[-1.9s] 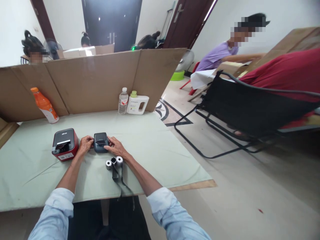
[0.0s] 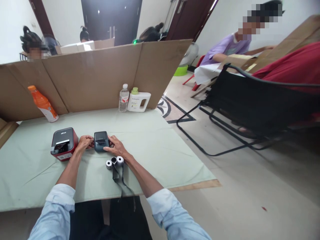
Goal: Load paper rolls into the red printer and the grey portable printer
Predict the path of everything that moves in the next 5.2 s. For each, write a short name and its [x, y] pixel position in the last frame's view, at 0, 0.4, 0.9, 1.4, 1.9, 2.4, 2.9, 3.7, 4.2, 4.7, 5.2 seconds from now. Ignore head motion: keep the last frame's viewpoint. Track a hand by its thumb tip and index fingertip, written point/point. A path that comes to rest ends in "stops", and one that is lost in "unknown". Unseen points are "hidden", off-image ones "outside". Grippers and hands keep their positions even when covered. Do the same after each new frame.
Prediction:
small white-ended paper roll with dark tail: hidden hidden hidden [101, 136] [101, 135] [102, 134] [102, 137] [100, 134] [110, 132] [130, 160] [129, 158]
left hand: [95, 140]/[94, 140] [95, 139]/[94, 139] [95, 138]/[95, 135] [96, 132]/[94, 131] [95, 134]/[98, 130] [100, 134]/[100, 132] [99, 141]/[100, 134] [100, 137]/[100, 136] [108, 135]/[111, 133] [127, 158]/[133, 161] [105, 158]/[110, 150]
right hand: [104, 148]/[104, 136] [104, 148]/[104, 136] [104, 147]/[104, 136] [104, 145]/[105, 135] [105, 136]/[101, 132] unknown

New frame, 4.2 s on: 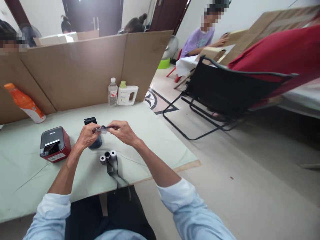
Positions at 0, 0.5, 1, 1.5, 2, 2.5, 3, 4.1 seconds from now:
white-ended paper roll with dark tail: [102, 159] [102, 159] [102, 159] [96, 157] [104, 154] [100, 156] [97, 160] [92, 162]
thin black paper roll: [107, 156] [107, 156] [107, 156] [107, 156] [107, 156] [107, 156] [107, 156] [98, 141]
small white-ended paper roll with dark tail: [101, 129] [123, 154] [122, 152] [123, 153] [122, 153] [122, 153] [122, 153] hidden
left hand: [100, 132]/[103, 130] [120, 153]/[126, 155] [99, 155]/[103, 147] [95, 163]/[99, 158] [103, 158]/[110, 150] [97, 160]/[109, 150] [90, 163]/[104, 151] [93, 145]/[96, 139]
right hand: [109, 129]/[106, 131] [130, 165]/[129, 168] [127, 168]/[127, 172] [127, 169]/[126, 173] [125, 171]/[126, 175] [129, 169]/[128, 171] [131, 166]/[129, 166] [102, 149]/[101, 138]

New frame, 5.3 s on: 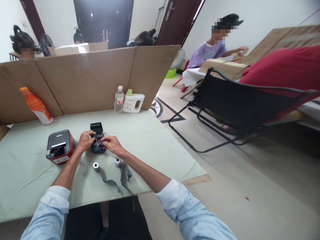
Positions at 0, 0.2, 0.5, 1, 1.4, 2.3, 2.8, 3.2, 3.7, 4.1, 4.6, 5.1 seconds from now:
grey portable printer: [98, 142] [98, 142] [98, 142] [98, 142] [97, 141] [97, 142] [98, 143] [98, 143] [98, 143] [98, 143] [98, 144] [116, 136]
left hand: [93, 138]/[96, 135] [92, 140]/[96, 136] [94, 141]/[98, 140] [97, 137]/[100, 138] [90, 133]/[91, 125] [94, 150]/[96, 139] [97, 153]/[96, 140] [97, 153]/[96, 139] [96, 153]/[95, 139] [96, 153]/[93, 140] [95, 154]/[93, 140] [112, 147]/[113, 133]
right hand: [103, 144]/[100, 142] [103, 144]/[100, 142] [102, 146]/[99, 144] [103, 150]/[98, 144] [101, 147]/[101, 148] [101, 149]/[100, 145] [105, 149]/[102, 140] [105, 150]/[103, 138] [105, 150]/[102, 140] [106, 148]/[104, 141] [107, 149]/[103, 143] [123, 142]/[117, 136]

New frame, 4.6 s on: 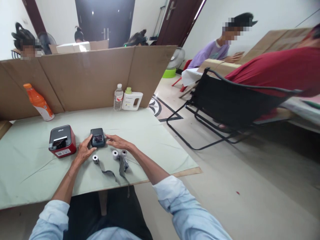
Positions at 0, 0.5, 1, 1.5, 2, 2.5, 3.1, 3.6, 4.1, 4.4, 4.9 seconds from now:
grey portable printer: [98, 138] [114, 131] [119, 134] stops
red printer with black lid: [62, 141] [62, 141] [62, 141] [62, 141] [62, 141] [62, 141] [62, 143] [64, 141] [94, 135] stops
small white-ended paper roll with dark tail: [124, 154] [124, 154] [124, 154] [124, 153] [118, 155] [116, 157] stops
left hand: [95, 148]/[93, 135] [111, 141]/[112, 128] [112, 141]/[115, 130] [113, 158]/[117, 151] [106, 158]/[113, 157] [100, 155]/[108, 148] [58, 146]/[53, 141] [63, 144]/[60, 138] [94, 141]/[90, 131] [94, 144]/[90, 132] [90, 145]/[89, 134]
right hand: [106, 143]/[102, 138] [121, 137]/[116, 131] [127, 138]/[124, 132] [125, 147]/[122, 148] [119, 150]/[116, 155] [118, 150]/[115, 152] [80, 145]/[79, 138] [69, 147]/[67, 141] [101, 141]/[95, 134] [102, 142]/[97, 133] [100, 143]/[100, 130]

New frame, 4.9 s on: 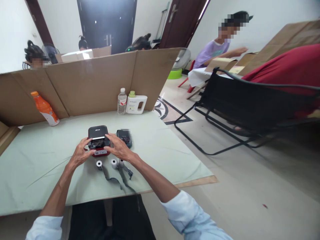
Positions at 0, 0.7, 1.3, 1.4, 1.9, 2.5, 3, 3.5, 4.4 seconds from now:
left hand: [94, 150]/[93, 139] [94, 151]/[92, 139] [94, 151]/[92, 144] [94, 151]/[92, 144] [93, 150]/[92, 146] [90, 140]/[90, 133] [91, 138]/[93, 131] [90, 135]/[93, 129] [89, 137]/[93, 132]
right hand: [105, 148]/[104, 135] [105, 149]/[105, 134] [106, 149]/[103, 133] [106, 149]/[104, 133] [105, 150]/[103, 132] [107, 149]/[102, 136] [107, 148]/[103, 135] [100, 148]/[98, 138] [101, 137]/[98, 138]

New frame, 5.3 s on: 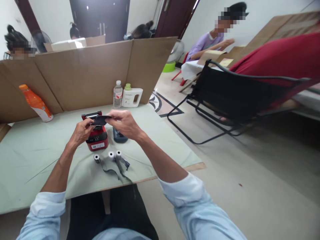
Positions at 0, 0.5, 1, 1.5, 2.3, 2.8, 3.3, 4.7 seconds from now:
white-ended paper roll with dark tail: [97, 159] hidden hidden hidden [93, 157] [95, 150] [93, 133] [94, 135]
paper roll with long black tail: [99, 121] [131, 150] [128, 154] [122, 155] [120, 155] [120, 155] hidden hidden
right hand: [106, 120]/[106, 123] [149, 165]/[148, 167] [141, 175]/[139, 174] [130, 186]/[127, 177] [116, 165]/[113, 160] [97, 165]/[98, 149] [95, 145]/[93, 142] [95, 148]/[94, 145]

